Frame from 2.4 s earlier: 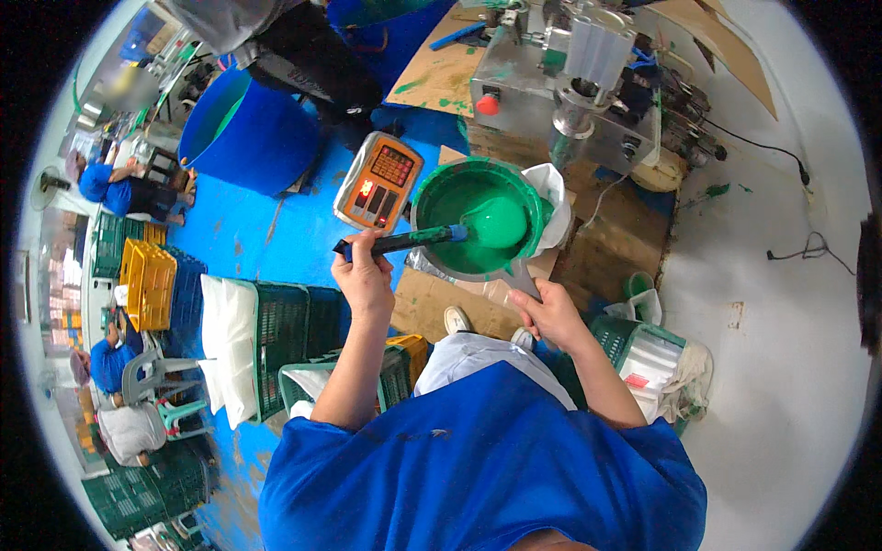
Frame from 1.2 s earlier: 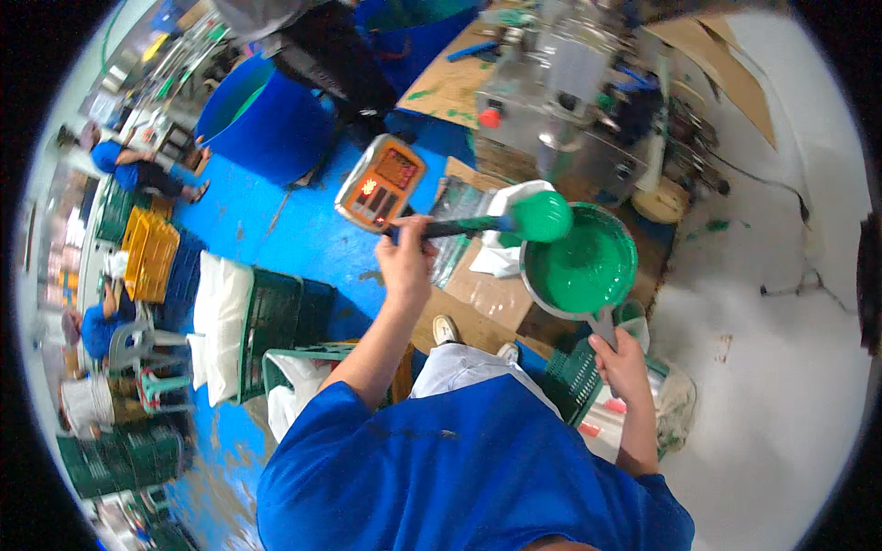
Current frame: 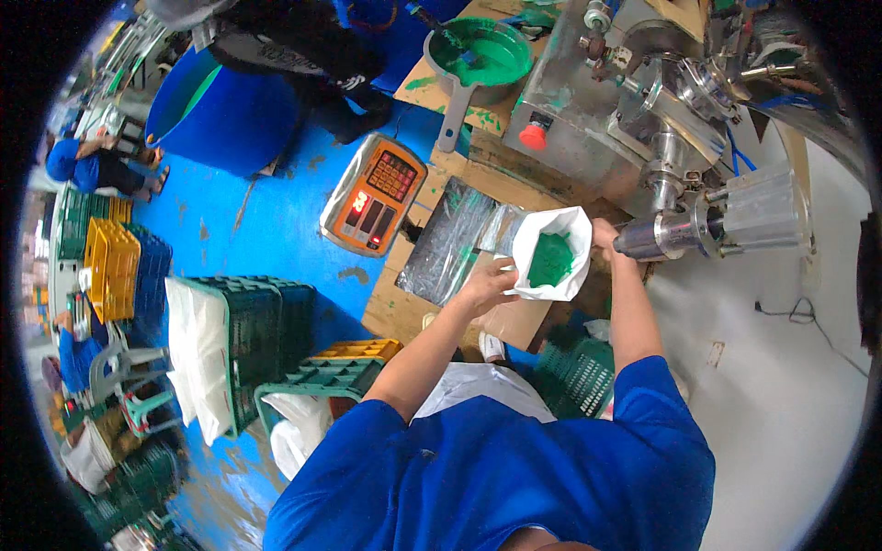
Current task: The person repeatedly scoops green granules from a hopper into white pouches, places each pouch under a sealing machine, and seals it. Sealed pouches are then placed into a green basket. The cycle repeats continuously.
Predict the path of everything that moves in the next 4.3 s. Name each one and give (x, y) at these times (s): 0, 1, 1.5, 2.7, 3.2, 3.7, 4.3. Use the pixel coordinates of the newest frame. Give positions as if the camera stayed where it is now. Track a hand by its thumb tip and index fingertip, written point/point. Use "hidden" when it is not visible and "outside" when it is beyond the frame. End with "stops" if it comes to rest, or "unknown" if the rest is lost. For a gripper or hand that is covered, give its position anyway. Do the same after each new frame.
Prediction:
white pouch: (551, 255) outside (327, 546) hidden hidden hidden hidden
white pouch: hidden hidden hidden (590, 426) (618, 403) (547, 258) (536, 249)
left hand: (513, 271)/(515, 268) (371, 540)/(369, 527) (367, 531)/(367, 529) (422, 415)/(423, 406) (554, 370)/(554, 369) (534, 214)/(523, 217) (543, 272)/(551, 257)
right hand: (576, 221)/(575, 224) (343, 461)/(348, 458) (334, 497)/(333, 498) (604, 421)/(589, 417) (605, 382)/(591, 377) (583, 232)/(577, 246) (587, 246)/(590, 246)

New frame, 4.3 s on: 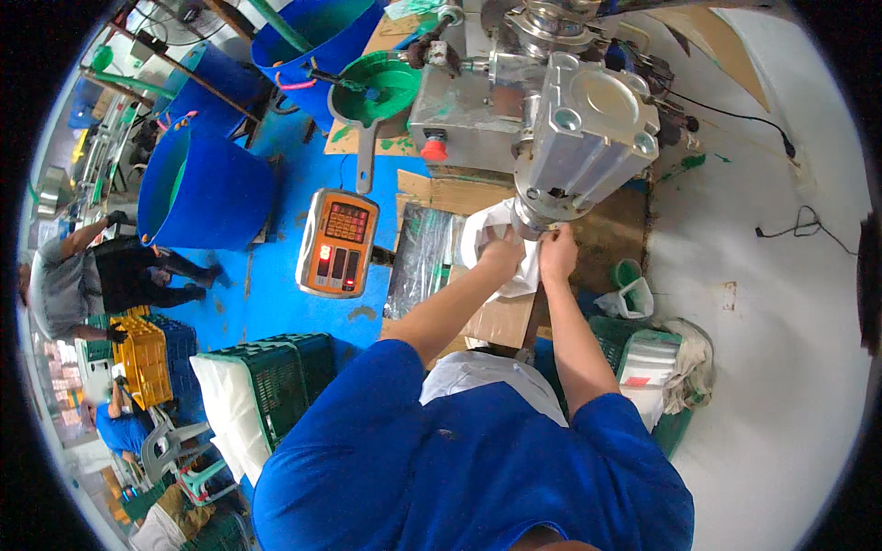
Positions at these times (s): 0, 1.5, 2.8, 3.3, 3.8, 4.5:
left hand: (511, 268)/(518, 251) (489, 397)/(482, 380) (417, 304)/(443, 304) (458, 359)/(452, 331) (426, 356)/(422, 351) (431, 377)/(428, 376)
right hand: (547, 230)/(553, 229) (590, 333)/(587, 339) (421, 370)/(401, 346) (437, 325)/(412, 326) (506, 364)/(520, 360) (558, 330)/(562, 332)

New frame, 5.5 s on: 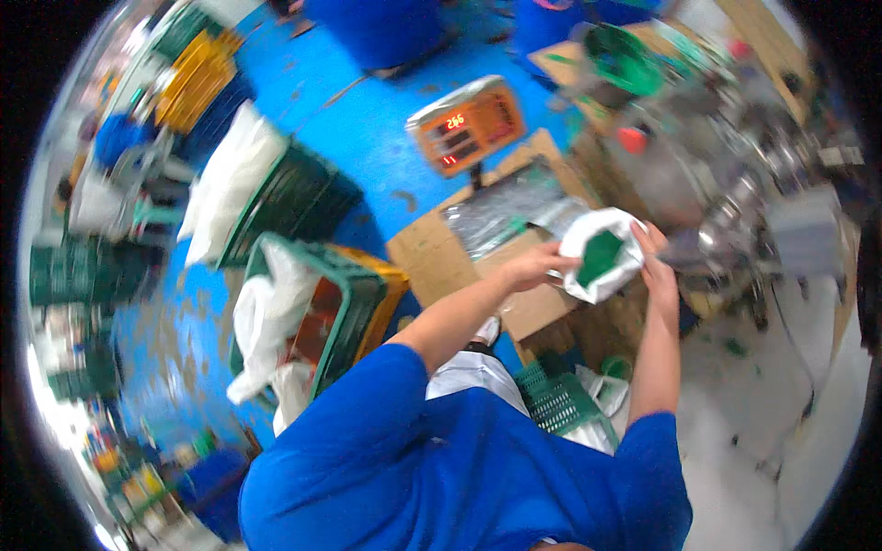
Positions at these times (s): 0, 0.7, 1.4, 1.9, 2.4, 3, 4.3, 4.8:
white pouch: (601, 255) (277, 348) (301, 356) hidden hidden hidden hidden hidden
white pouch: hidden hidden hidden hidden (578, 455) (563, 275) (599, 256) (593, 258)
left hand: (575, 259)/(578, 255) (300, 385)/(318, 355) (290, 379)/(290, 370) (287, 286)/(288, 281) (480, 362)/(481, 353) (573, 229)/(560, 239) (515, 249)/(521, 247) (403, 270)/(401, 268)
right hand: (633, 229)/(631, 222) (403, 294)/(416, 278) (307, 335)/(306, 325) (563, 408)/(561, 405) (582, 468)/(581, 453) (604, 266)/(584, 275) (632, 270)/(615, 267) (630, 396)/(627, 394)

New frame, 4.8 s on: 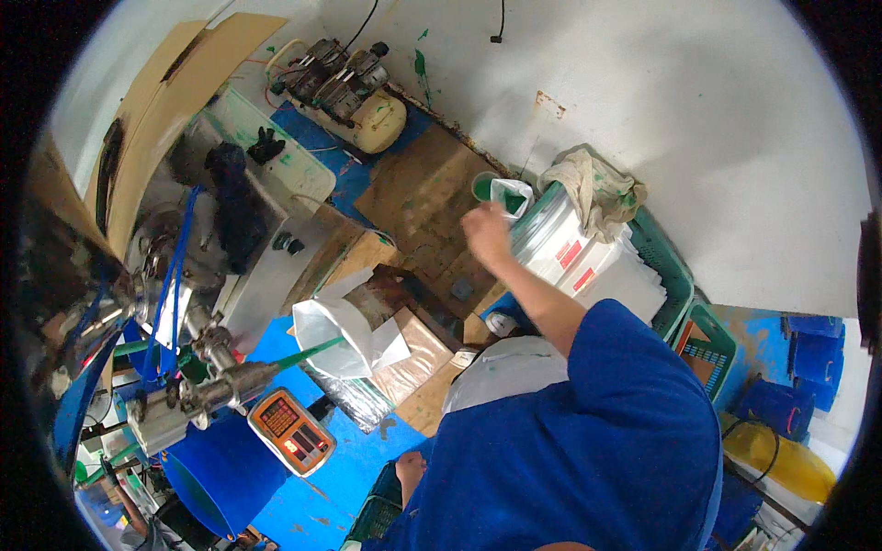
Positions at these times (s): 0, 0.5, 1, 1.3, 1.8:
left hand: (420, 456)/(420, 456) (423, 403)/(422, 400) (468, 366)/(452, 365) (486, 368)/(460, 352) (385, 397)/(397, 370)
right hand: (473, 223)/(475, 224) (611, 188)/(613, 187) (511, 303)/(501, 309) (414, 358)/(410, 387) (456, 363)/(442, 350)

